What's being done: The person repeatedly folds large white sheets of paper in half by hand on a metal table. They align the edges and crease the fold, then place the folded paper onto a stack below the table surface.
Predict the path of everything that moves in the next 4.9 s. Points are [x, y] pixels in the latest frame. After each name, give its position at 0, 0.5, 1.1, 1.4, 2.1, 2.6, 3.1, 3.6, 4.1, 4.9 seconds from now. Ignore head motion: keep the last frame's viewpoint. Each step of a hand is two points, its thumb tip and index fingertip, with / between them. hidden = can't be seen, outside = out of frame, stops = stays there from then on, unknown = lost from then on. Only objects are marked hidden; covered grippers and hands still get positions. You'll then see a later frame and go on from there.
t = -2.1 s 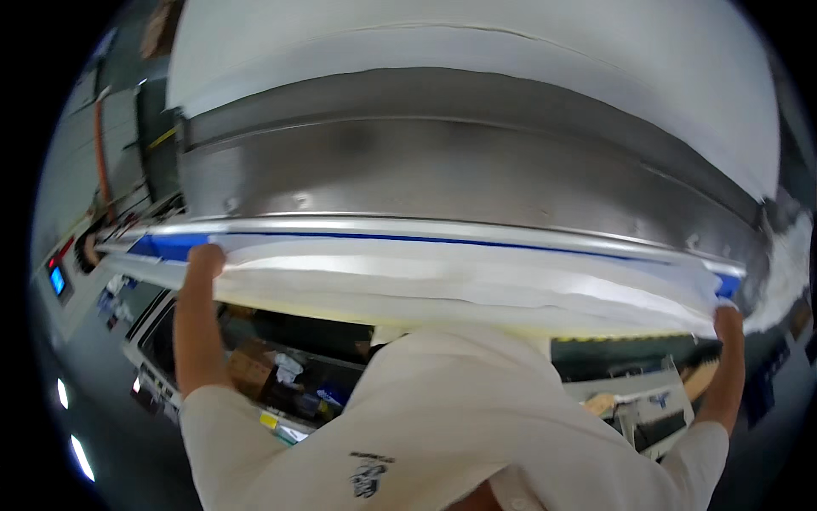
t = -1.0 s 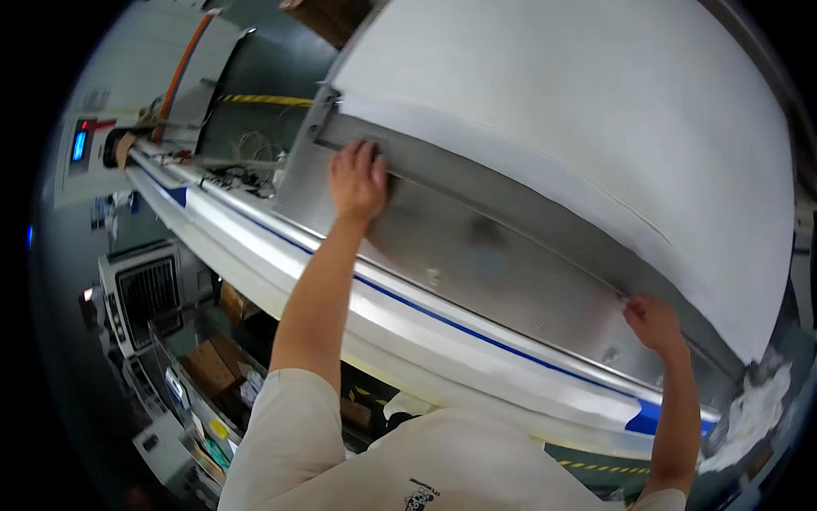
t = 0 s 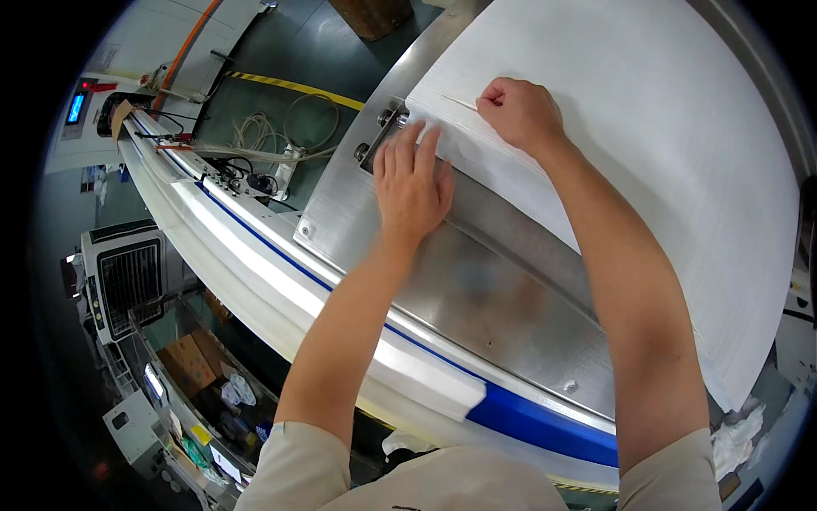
long bundle of folded white paper: [543, 202] [533, 198] [539, 222] [592, 278] [600, 315] [612, 308] [503, 421] [454, 396] [538, 419] [519, 404]
left hand: [444, 165]/[439, 129] [438, 145]/[437, 123] [395, 154]/[415, 124] [386, 126]/[393, 121] [330, 105]/[329, 105] [291, 105]/[305, 99] [258, 304]/[259, 297] [266, 268]/[261, 264] [330, 262]/[328, 249] [382, 262]/[380, 246]
right hand: [486, 103]/[489, 104] [485, 102]/[491, 100] [596, 233]/[601, 241] [713, 345]/[702, 358] [719, 405]/[721, 399] [732, 441]/[736, 431] [672, 480]/[671, 480] [663, 477]/[663, 478] [664, 481]/[666, 477] [659, 457]/[661, 455]

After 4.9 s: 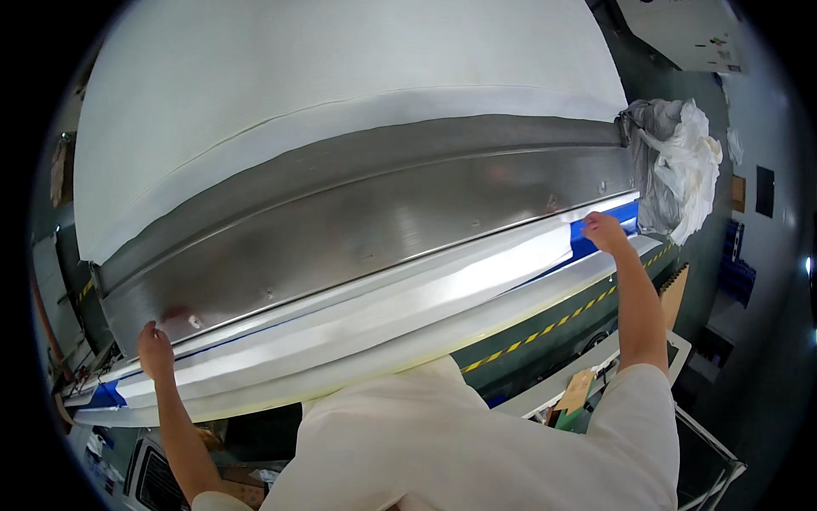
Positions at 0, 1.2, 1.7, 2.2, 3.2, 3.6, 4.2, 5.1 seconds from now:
long bundle of folded white paper: hidden hidden [169, 195] [189, 203] [368, 158] [326, 158] [365, 331] [326, 341]
left hand: [155, 330]/[151, 322] [142, 275]/[128, 267] [104, 253]/[87, 246] [108, 264]/[101, 255] [92, 280]/[93, 274] [94, 273]/[97, 262] [137, 403]/[138, 398] [140, 367]/[134, 360]
right hand: [583, 230]/[587, 225] [96, 220]/[101, 214] [98, 213]/[103, 205] [109, 228]/[118, 221] [604, 113]/[604, 112] [637, 125]/[630, 114] [641, 219]/[633, 211] [645, 251]/[647, 246]

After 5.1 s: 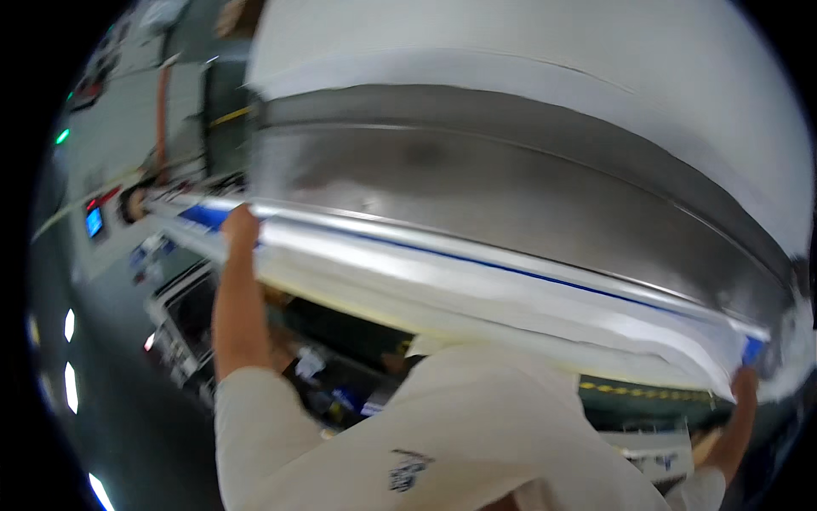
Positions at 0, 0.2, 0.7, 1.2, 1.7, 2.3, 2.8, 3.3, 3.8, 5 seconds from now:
long bundle of folded white paper: [466, 291] [530, 301] [556, 303] [517, 288] stops
left hand: [249, 217]/[245, 207] [251, 229]/[247, 222] [272, 199]/[268, 199] [345, 218]/[342, 214] [483, 285]/[486, 272] [395, 318]/[393, 313] [395, 310]/[393, 304] stops
right hand: [738, 378]/[740, 375] [726, 364]/[731, 352] [741, 352]/[744, 348] [712, 305]/[712, 307] [537, 340]/[536, 333] [422, 440]/[420, 428] [409, 407]/[413, 395] [470, 281]/[479, 277] [466, 281]/[475, 278] [473, 280]/[480, 277]

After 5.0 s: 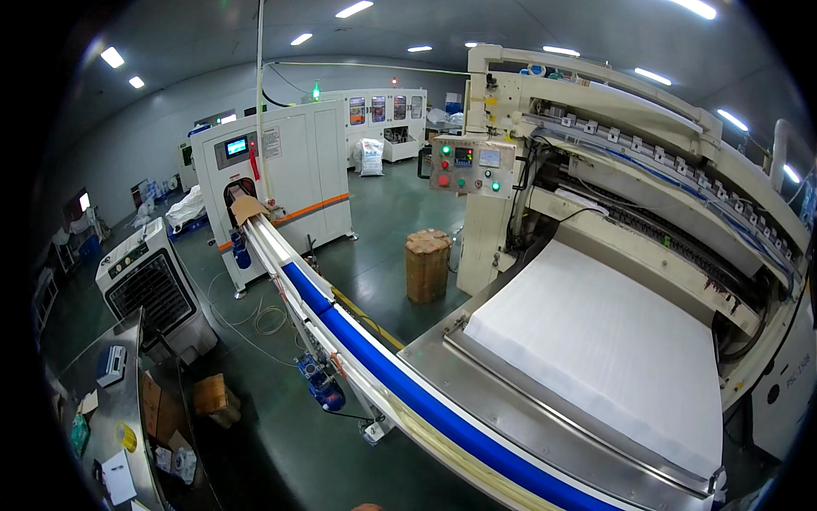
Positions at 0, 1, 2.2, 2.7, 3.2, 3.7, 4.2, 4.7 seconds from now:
left hand: outside outside outside outside outside [393, 510]/[392, 508] [416, 499]/[414, 498] [391, 442]/[380, 429]
right hand: outside outside outside outside outside outside [524, 499]/[518, 499] [551, 488]/[547, 489]

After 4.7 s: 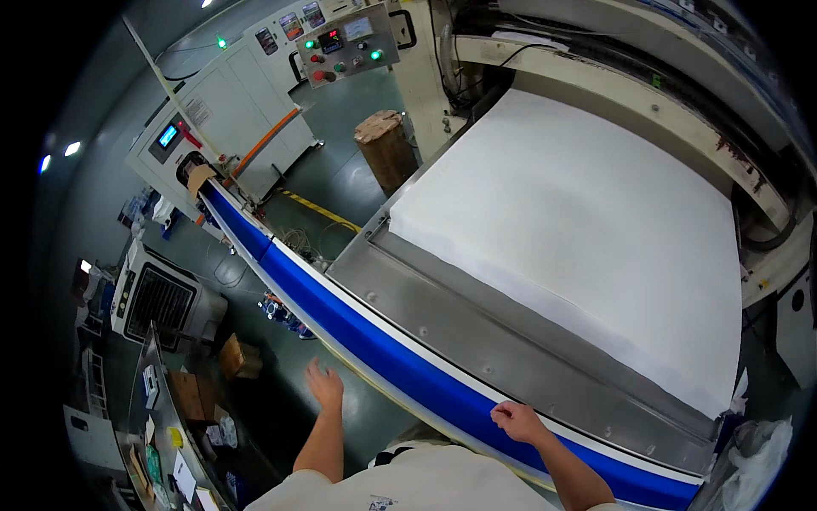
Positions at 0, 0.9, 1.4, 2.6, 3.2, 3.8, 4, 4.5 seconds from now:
long bundle of folded white paper: hidden hidden hidden [510, 315] [568, 367] [548, 343] [545, 341] [464, 457]
left hand: [328, 370]/[317, 359] [425, 277]/[423, 261] [424, 277]/[422, 261] [385, 234]/[398, 224] [364, 218]/[366, 218] [364, 208]/[368, 206] [342, 207]/[349, 206] [302, 312]/[300, 312]
right hand: [494, 415]/[494, 414] [443, 237]/[448, 240] [423, 213]/[427, 214] [556, 301]/[561, 314] [709, 401]/[710, 407] [734, 418]/[734, 409] [738, 434]/[739, 426] [677, 509]/[678, 510]

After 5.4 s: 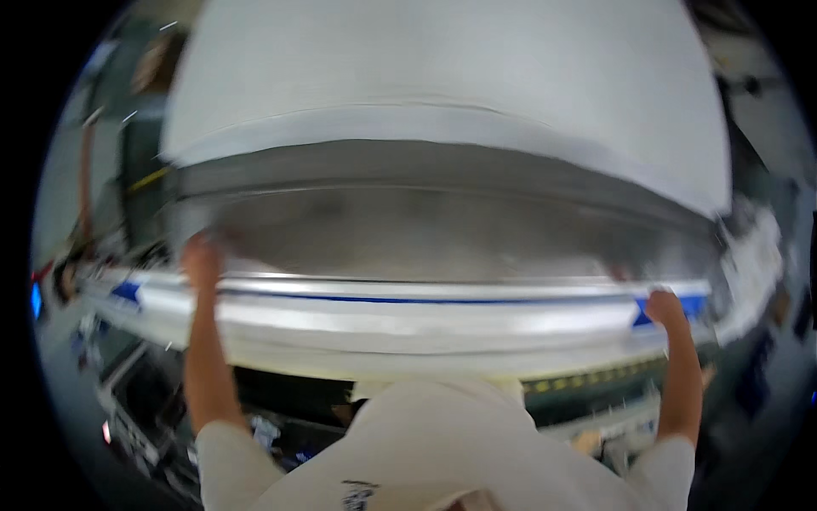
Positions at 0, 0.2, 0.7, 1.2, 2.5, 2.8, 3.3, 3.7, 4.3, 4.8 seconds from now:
long bundle of folded white paper: hidden hidden hidden hidden [275, 138] [359, 135] [528, 154] [517, 156] [473, 197] [447, 336]
left hand: [210, 245]/[204, 236] [229, 204]/[220, 195] [235, 178]/[223, 168] [233, 177]/[222, 166] [208, 157]/[199, 143] [187, 181]/[192, 151] [179, 163]/[182, 160] [178, 160]/[180, 162] [141, 232]/[151, 221] [197, 322]/[198, 319]
right hand: [649, 304]/[653, 307] [577, 252]/[578, 249] [245, 117]/[253, 112] [213, 109]/[223, 102] [211, 117]/[219, 113] [455, 111]/[472, 122] [698, 184]/[698, 194] [712, 226]/[713, 219] [740, 285]/[741, 273] [693, 334]/[693, 337]

